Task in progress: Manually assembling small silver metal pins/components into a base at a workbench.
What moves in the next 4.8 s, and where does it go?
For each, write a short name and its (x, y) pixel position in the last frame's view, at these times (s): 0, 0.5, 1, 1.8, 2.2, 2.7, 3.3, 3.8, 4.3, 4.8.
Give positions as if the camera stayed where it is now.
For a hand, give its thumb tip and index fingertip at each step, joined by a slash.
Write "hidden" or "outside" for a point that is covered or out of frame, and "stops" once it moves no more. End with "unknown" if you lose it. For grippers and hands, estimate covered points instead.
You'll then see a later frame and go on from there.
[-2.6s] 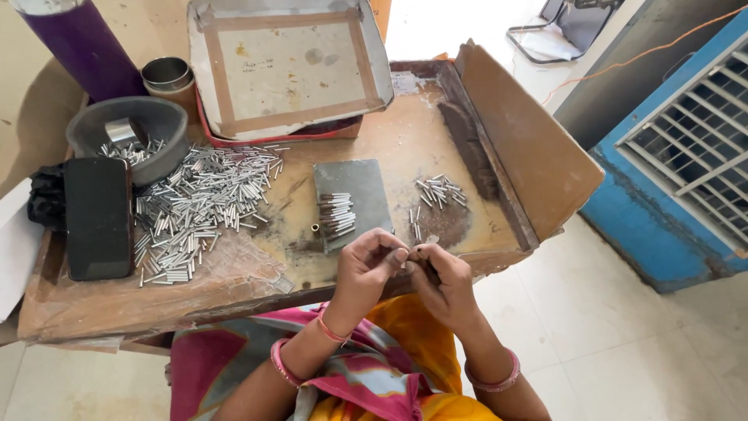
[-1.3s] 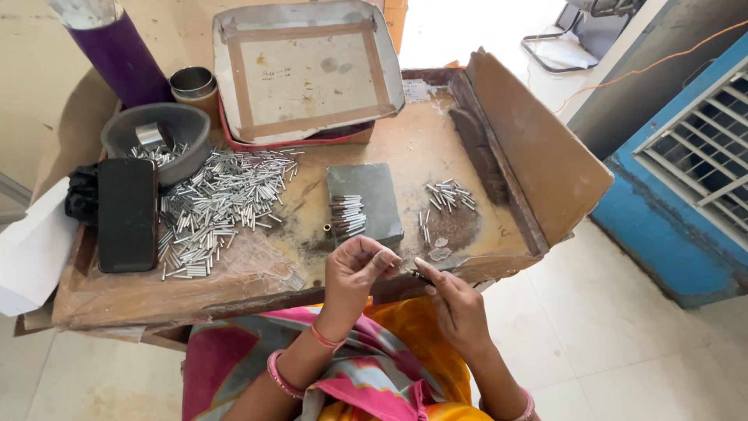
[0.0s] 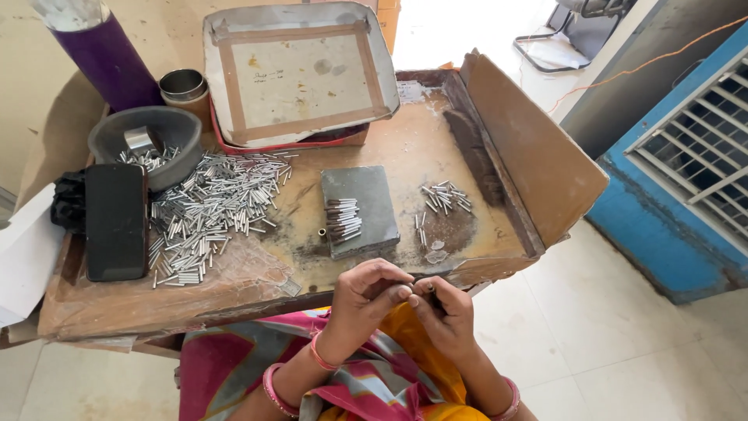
small dark brass-tipped tool: (434, 299) (435, 300) (424, 308) (438, 260) (432, 243) (446, 224) (413, 250) (414, 250) (430, 275) (434, 287)
small silver metal tube: (411, 288) (413, 289) (401, 289) (376, 256) (351, 216) hidden hidden hidden hidden hidden
small silver metal tube: hidden hidden hidden (421, 238) (416, 245) (407, 220) (403, 236) (402, 238) (405, 259) (409, 270)
left hand: (409, 290)/(406, 284) (407, 288)/(405, 280) (400, 285)/(400, 285) (372, 262)/(372, 254) (350, 226)/(354, 214) (408, 217)/(405, 218) (392, 229)/(393, 229) (395, 232)/(395, 232) (400, 254)/(399, 251) (401, 261)/(400, 262)
right hand: (415, 297)/(418, 294) (416, 295)/(418, 295) (411, 301)/(408, 297) (423, 244)/(429, 241) (423, 246)/(430, 238) (439, 223)/(444, 208) (423, 255)/(411, 235) (425, 255)/(410, 235) (422, 271)/(414, 263) (414, 276)/(419, 274)

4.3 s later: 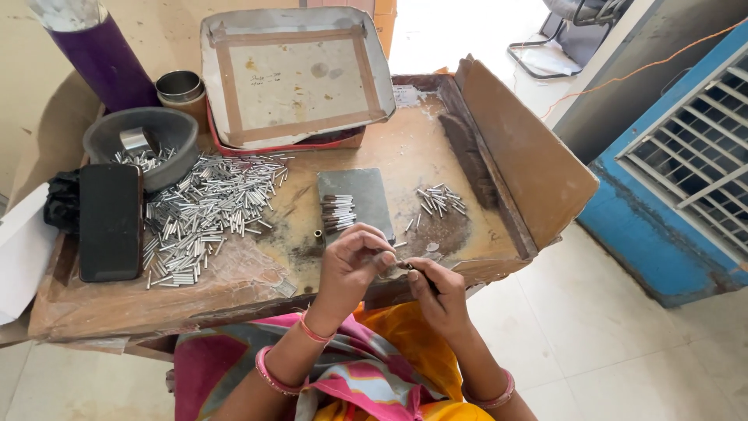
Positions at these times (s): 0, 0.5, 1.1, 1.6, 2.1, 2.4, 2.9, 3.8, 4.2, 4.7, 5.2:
small dark brass-tipped tool: (421, 276) (424, 288) (427, 292) (421, 262) (427, 269) (431, 284) (407, 274) (427, 290) (449, 251) (421, 236) (417, 247)
small silver metal tube: (395, 260) (400, 271) (404, 276) (382, 255) (344, 231) (344, 231) (344, 231) (344, 231) (344, 231) hidden hidden
small silver metal tube: (400, 244) (400, 244) (400, 244) (400, 244) (404, 258) (403, 274) (398, 259) (405, 277) (393, 266) (371, 249) (349, 232)
small silver metal tube: (409, 225) (409, 225) (409, 225) (409, 225) (409, 225) (409, 225) (409, 225) (409, 225) (409, 225) (403, 225) (410, 251)
left hand: (391, 254)/(390, 251) (392, 262)/(391, 263) (401, 278)/(398, 273) (372, 258)/(373, 253) (399, 262)/(395, 251) (396, 264)/(396, 267) (395, 265)/(392, 263) (397, 272)/(396, 271) (379, 269)/(386, 261) (386, 241)/(380, 225) (400, 255)/(396, 254)
right hand: (413, 272)/(405, 264) (405, 277)/(410, 275) (408, 282)/(411, 280) (409, 253)/(412, 247) (411, 264)/(413, 257) (410, 275)/(412, 270) (408, 279)/(401, 252) (410, 285)/(415, 283) (438, 249)/(430, 253) (409, 232)/(415, 222) (429, 247)/(418, 236)

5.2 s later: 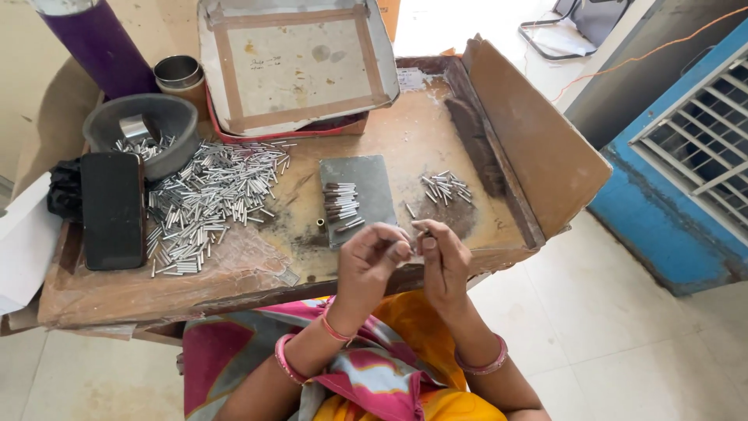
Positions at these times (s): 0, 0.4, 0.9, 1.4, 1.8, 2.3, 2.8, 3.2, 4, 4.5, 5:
small dark brass-tipped tool: (423, 237) (402, 248) (407, 258) (411, 262) (435, 278) (422, 280) (430, 283) (421, 209) (408, 249) (410, 257) (416, 265)
small silver metal tube: (414, 243) (387, 234) (389, 244) (388, 250) (410, 262) (404, 262) (408, 266) (359, 222) hidden hidden hidden
small silver metal tube: (410, 210) (410, 210) (410, 210) (410, 210) (410, 210) (410, 210) (410, 210) (409, 209) (396, 229) (391, 237) (395, 245)
left hand: (405, 245)/(402, 244) (383, 234)/(381, 235) (390, 242)/(390, 242) (390, 244)/(384, 242) (403, 260)/(402, 257) (402, 261)/(401, 257) (404, 267)/(401, 261) (351, 228)/(354, 220) (388, 233)/(387, 230) (391, 239)/(391, 239) (398, 253)/(394, 250)
right hand: (436, 238)/(424, 226) (411, 258)/(400, 234) (413, 262)/(403, 241) (413, 263)/(400, 245) (419, 269)/(422, 267) (410, 277)/(409, 272) (415, 276)/(418, 276) (413, 214)/(423, 208) (414, 259)/(404, 236) (414, 259)/(407, 239) (409, 264)/(403, 233)

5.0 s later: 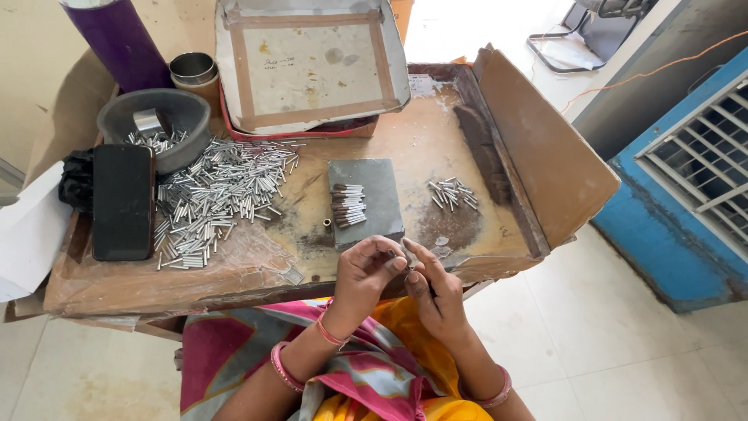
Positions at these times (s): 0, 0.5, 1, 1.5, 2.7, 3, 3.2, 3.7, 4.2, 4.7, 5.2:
small dark brass-tipped tool: (421, 272) (437, 281) (423, 285) (431, 284) (419, 247) (416, 257) (423, 270) (434, 272) (433, 282) (425, 289) (432, 287)
small silver metal tube: (408, 255) (418, 268) (408, 269) (410, 270) hidden hidden hidden hidden hidden hidden hidden
small silver metal tube: hidden hidden hidden hidden (405, 231) (407, 242) (408, 250) (392, 245) (412, 266) (409, 272) (415, 271)
left hand: (403, 260)/(399, 257) (407, 265)/(409, 262) (402, 266)/(402, 262) (408, 269)/(406, 265) (399, 229)/(399, 229) (402, 244)/(401, 243) (404, 254)/(402, 250) (384, 236)/(383, 235) (404, 262)/(403, 260) (404, 267)/(404, 264) (410, 270)/(408, 264)
right hand: (414, 271)/(409, 241) (421, 273)/(426, 269) (411, 282)/(410, 276) (413, 277)/(416, 274) (421, 250)/(415, 231) (418, 260)/(414, 232) (416, 265)/(414, 230) (418, 270)/(415, 260) (417, 275)/(421, 271) (409, 289)/(414, 282) (416, 282)/(418, 276)

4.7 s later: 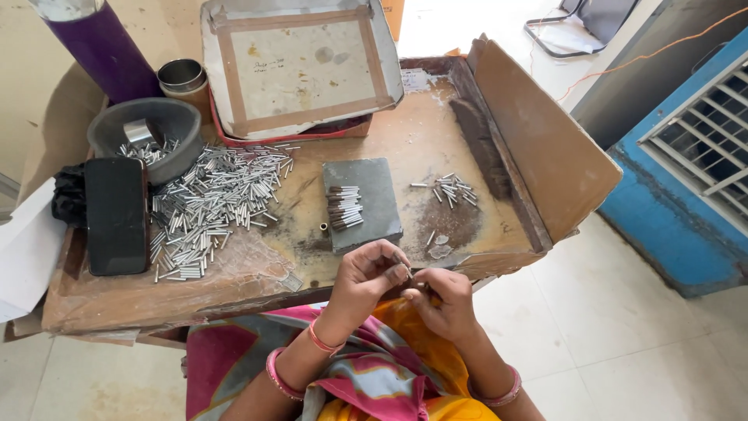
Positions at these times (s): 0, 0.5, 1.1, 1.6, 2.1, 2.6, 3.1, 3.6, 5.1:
small dark brass-tipped tool: (425, 289) (433, 287) (433, 275) (433, 278) (433, 273) (439, 283) (439, 289) (454, 272) (410, 265)
small silver metal tube: (430, 237) (430, 237) (430, 237) (430, 237) (430, 237) (430, 237) (430, 237) (430, 237) (398, 254)
left hand: (404, 268)/(403, 265) (409, 271)/(407, 265) (404, 268)/(404, 266) (406, 279)/(404, 274) (414, 286)/(415, 281) (409, 271)/(408, 267) (412, 274)/(409, 271) (403, 272)/(402, 267) (389, 249)/(389, 249)
right hand: (409, 290)/(415, 283) (416, 282)/(418, 277) (416, 277)/(415, 274) (418, 273)/(419, 265) (419, 277)/(423, 270) (417, 279)/(418, 274) (422, 286)/(427, 284) (436, 266)/(435, 266) (413, 268)/(407, 249)

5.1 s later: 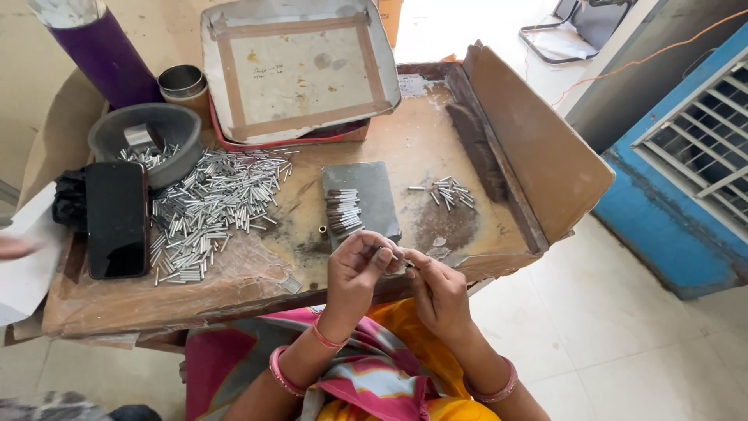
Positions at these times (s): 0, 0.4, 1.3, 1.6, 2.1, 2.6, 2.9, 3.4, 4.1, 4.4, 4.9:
small dark brass-tipped tool: (409, 264) (417, 274) (434, 284) (435, 290) (440, 272) (445, 255) (459, 249) (415, 270) (442, 287) stops
small silver metal tube: (397, 254) (405, 259) (415, 273) (415, 276) (353, 214) stops
small silver metal tube: (416, 188) (416, 188) (416, 188) (416, 188) (415, 195) (425, 243) (434, 276) (404, 256) (420, 274) stops
left hand: (388, 249)/(388, 249) (399, 261)/(397, 259) (407, 270)/(407, 267) (409, 272)/(408, 267) (355, 229)/(359, 219) (407, 261)/(419, 245) (424, 275)/(424, 274) (394, 252)/(396, 251) (408, 273)/(412, 268) (405, 269)/(405, 266) (413, 271)/(412, 267)
right hand: (412, 268)/(406, 249) (413, 274)/(407, 245) (417, 280)/(420, 276) (416, 283)/(421, 280) (424, 198)/(427, 199) (427, 257)/(423, 256) (455, 253)/(451, 230) (416, 274)/(411, 253) (422, 279)/(425, 274) (421, 282)/(426, 283) (419, 285)/(423, 280)

